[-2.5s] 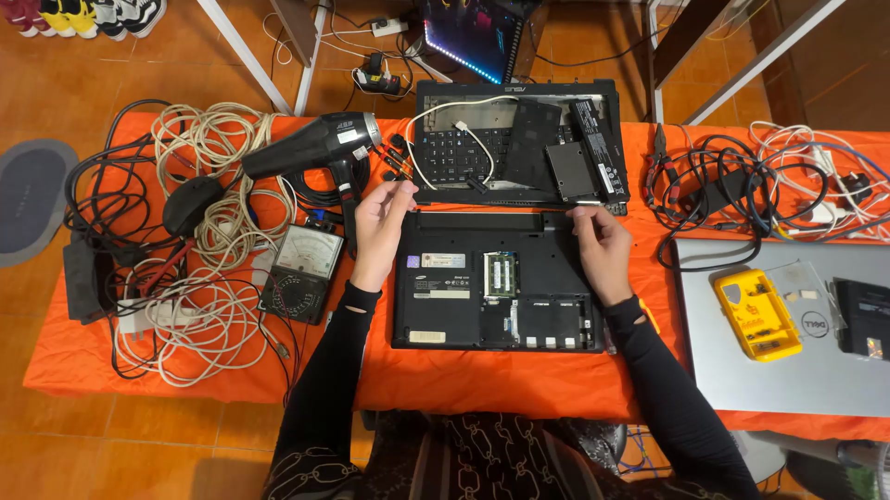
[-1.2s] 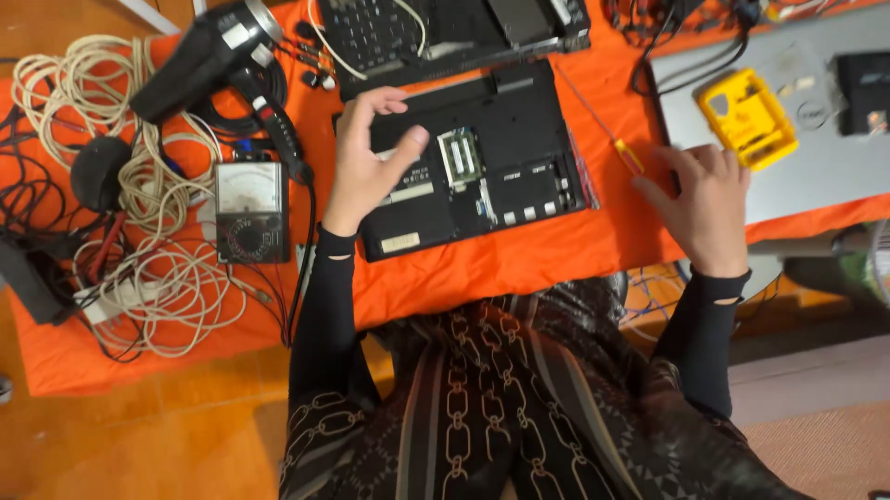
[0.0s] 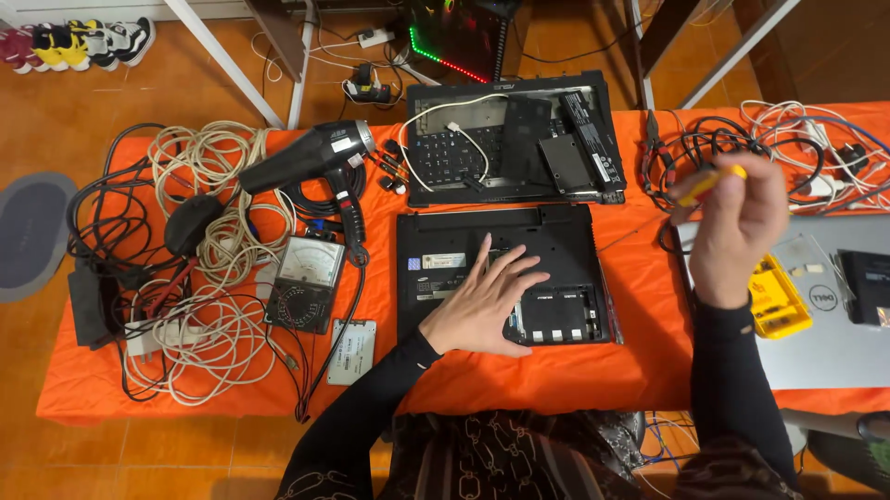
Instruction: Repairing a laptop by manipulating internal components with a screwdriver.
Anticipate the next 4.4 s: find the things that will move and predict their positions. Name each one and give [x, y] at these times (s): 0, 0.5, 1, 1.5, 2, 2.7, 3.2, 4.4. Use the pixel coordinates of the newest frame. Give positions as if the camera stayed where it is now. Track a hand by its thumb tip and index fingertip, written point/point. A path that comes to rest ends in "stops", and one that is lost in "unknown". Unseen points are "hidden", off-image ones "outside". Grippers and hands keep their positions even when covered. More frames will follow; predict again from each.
yellow-handled screwdriver: [691, 196] [652, 203] [675, 206] [680, 209] [648, 206] [573, 248] [597, 257] [608, 257]
left hand: [529, 355]/[539, 273] [532, 351]/[539, 273] [537, 352]/[535, 272] [519, 284]/[510, 248] [510, 322]/[505, 251] [502, 334]/[511, 278] [513, 313]/[515, 275] [472, 267]/[464, 258]
right hand: [731, 175]/[722, 174] [679, 185]/[656, 177] [689, 192]/[673, 175] [690, 189]/[675, 178] [680, 200]/[664, 197] [583, 262]/[577, 251] [595, 265]/[583, 255] [595, 240]/[585, 234]

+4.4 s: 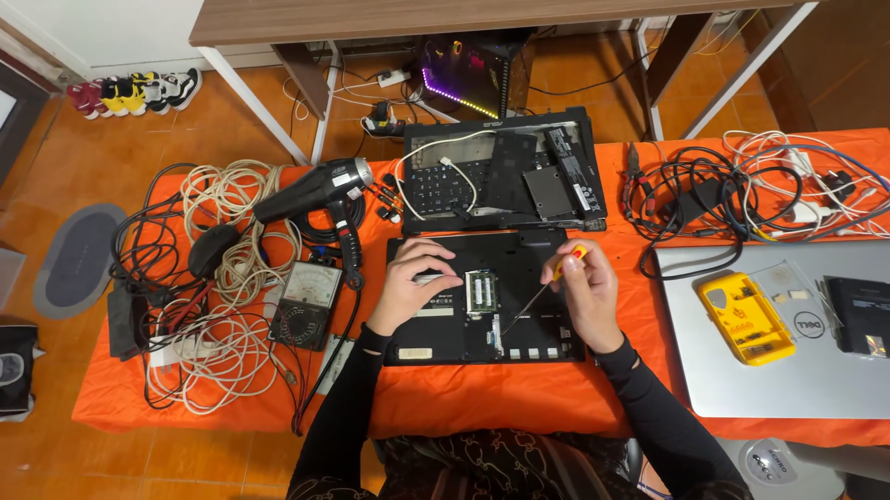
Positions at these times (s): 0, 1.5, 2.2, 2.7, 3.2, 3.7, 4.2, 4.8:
yellow-handled screwdriver: [559, 271] [570, 265] [574, 263] [589, 263] [595, 261] [600, 261] [609, 254] [601, 255]
left hand: [457, 283]/[450, 275] [459, 273]/[458, 263] [466, 281]/[464, 265] [466, 282]/[465, 266] [466, 281]/[463, 268] [466, 280]/[464, 269] [470, 290]/[465, 266] [500, 355]/[482, 298]
right hand: [568, 259]/[560, 253] [585, 252]/[575, 247] [591, 248]/[583, 243] [607, 248]/[599, 243] [615, 245]/[607, 240] [621, 244]/[613, 239] [634, 237]/[623, 236] [624, 241]/[617, 239]

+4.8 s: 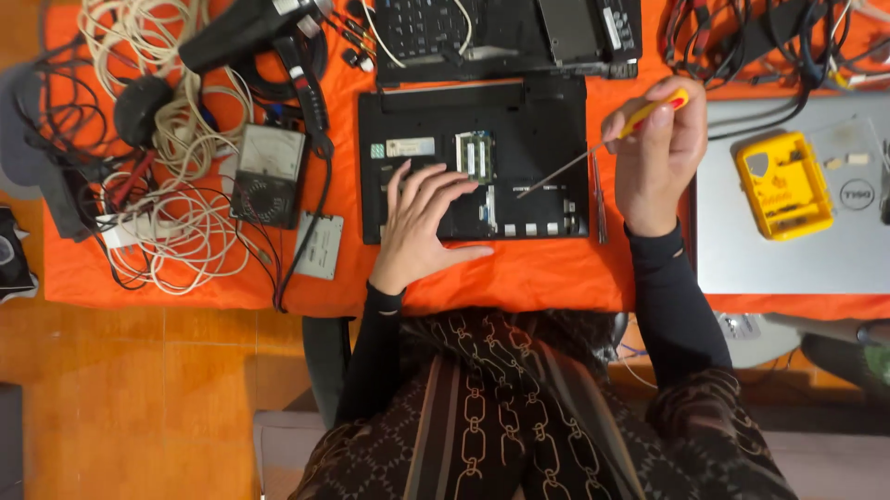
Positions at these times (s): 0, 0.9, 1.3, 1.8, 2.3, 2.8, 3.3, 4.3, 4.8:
yellow-handled screwdriver: [627, 129] [567, 170] [572, 166] [577, 163] [576, 164] [578, 163] [579, 161] stops
right hand: [663, 108]/[653, 106] [585, 161]/[578, 151] [591, 151]/[583, 144] [598, 148]/[589, 139] [600, 147]/[591, 139] [603, 146]/[593, 137] [605, 145]/[594, 136] [613, 140]/[602, 131] [614, 140]/[601, 130]

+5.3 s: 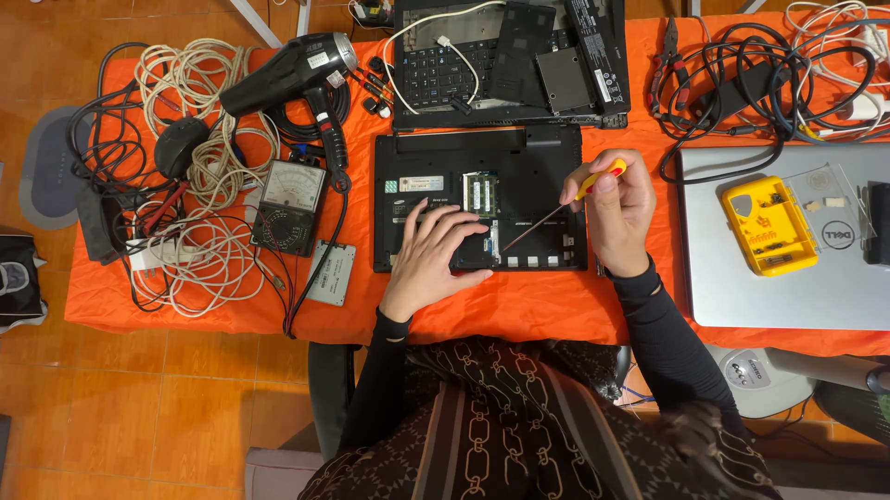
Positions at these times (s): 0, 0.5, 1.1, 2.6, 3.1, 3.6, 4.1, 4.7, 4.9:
yellow-handled screwdriver: [581, 193] [581, 193] [581, 191] [581, 178] [590, 180] [573, 159] [571, 174] [578, 172] [580, 171]
left hand: [489, 277]/[481, 232] [489, 276]/[481, 232] [489, 276]/[480, 232] [489, 275]/[476, 233] [486, 273]/[474, 230] [489, 275]/[474, 222] [491, 277]/[481, 215] [497, 277]/[475, 213] [496, 276]/[467, 221]
right hand: [605, 177]/[595, 171] [606, 179]/[595, 171] [608, 178]/[597, 169] [603, 163]/[593, 156] [616, 165]/[610, 157] [590, 145]/[586, 139] [592, 158]/[585, 152] stops

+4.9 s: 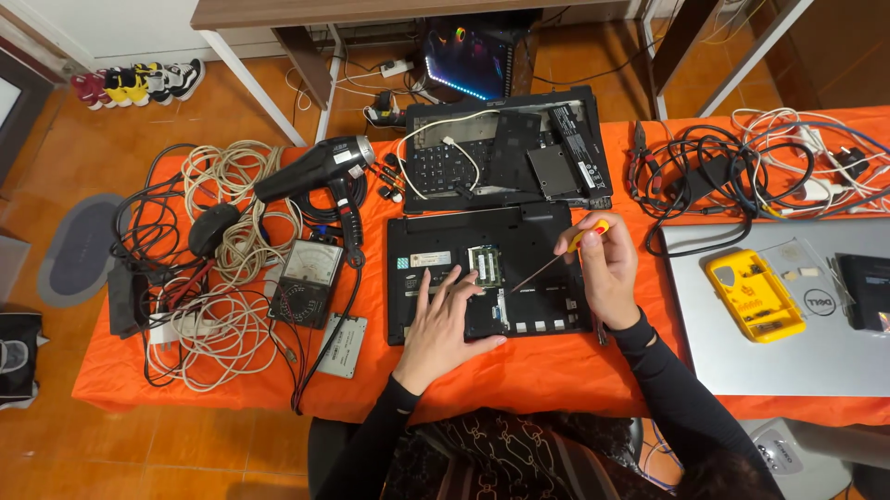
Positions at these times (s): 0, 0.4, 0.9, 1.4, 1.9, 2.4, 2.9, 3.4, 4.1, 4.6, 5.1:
yellow-handled screwdriver: [573, 244] [568, 244] [565, 247] [568, 243] [574, 237] [573, 252] [551, 275] [546, 277] [544, 279] [538, 308] [524, 312]
left hand: [502, 341]/[473, 289] [499, 342]/[469, 296] [497, 340]/[468, 294] [500, 338]/[470, 292] [501, 335]/[471, 288] [502, 335]/[471, 290] [503, 336]/[472, 289] [501, 335]/[472, 289] [499, 334]/[469, 287] [502, 333]/[473, 285] [503, 336]/[489, 277]
right hand: [588, 233]/[581, 229] [584, 232]/[576, 227] [580, 235]/[572, 230] [586, 230]/[577, 225] [592, 223]/[586, 219] [587, 240]/[584, 238] [565, 268]/[562, 260] [557, 273]/[554, 263] [557, 275]/[553, 266] [543, 314]/[538, 294] [518, 319]/[524, 302]

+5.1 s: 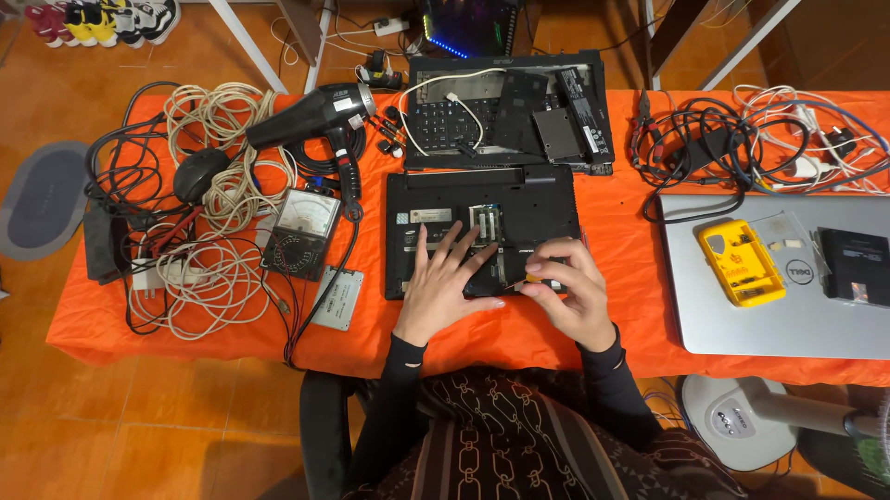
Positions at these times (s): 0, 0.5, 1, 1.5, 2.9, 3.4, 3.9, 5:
yellow-handled screwdriver: [531, 278] [533, 278] [528, 280] [528, 283] [537, 288] [539, 287] [540, 285] [562, 285]
right hand: [524, 285]/[532, 268] [533, 281]/[534, 264] [527, 285]/[530, 270] [527, 291]/[531, 276] [530, 299]/[543, 280] [526, 300]/[542, 278] [538, 296]/[549, 267] [570, 291]/[584, 275]

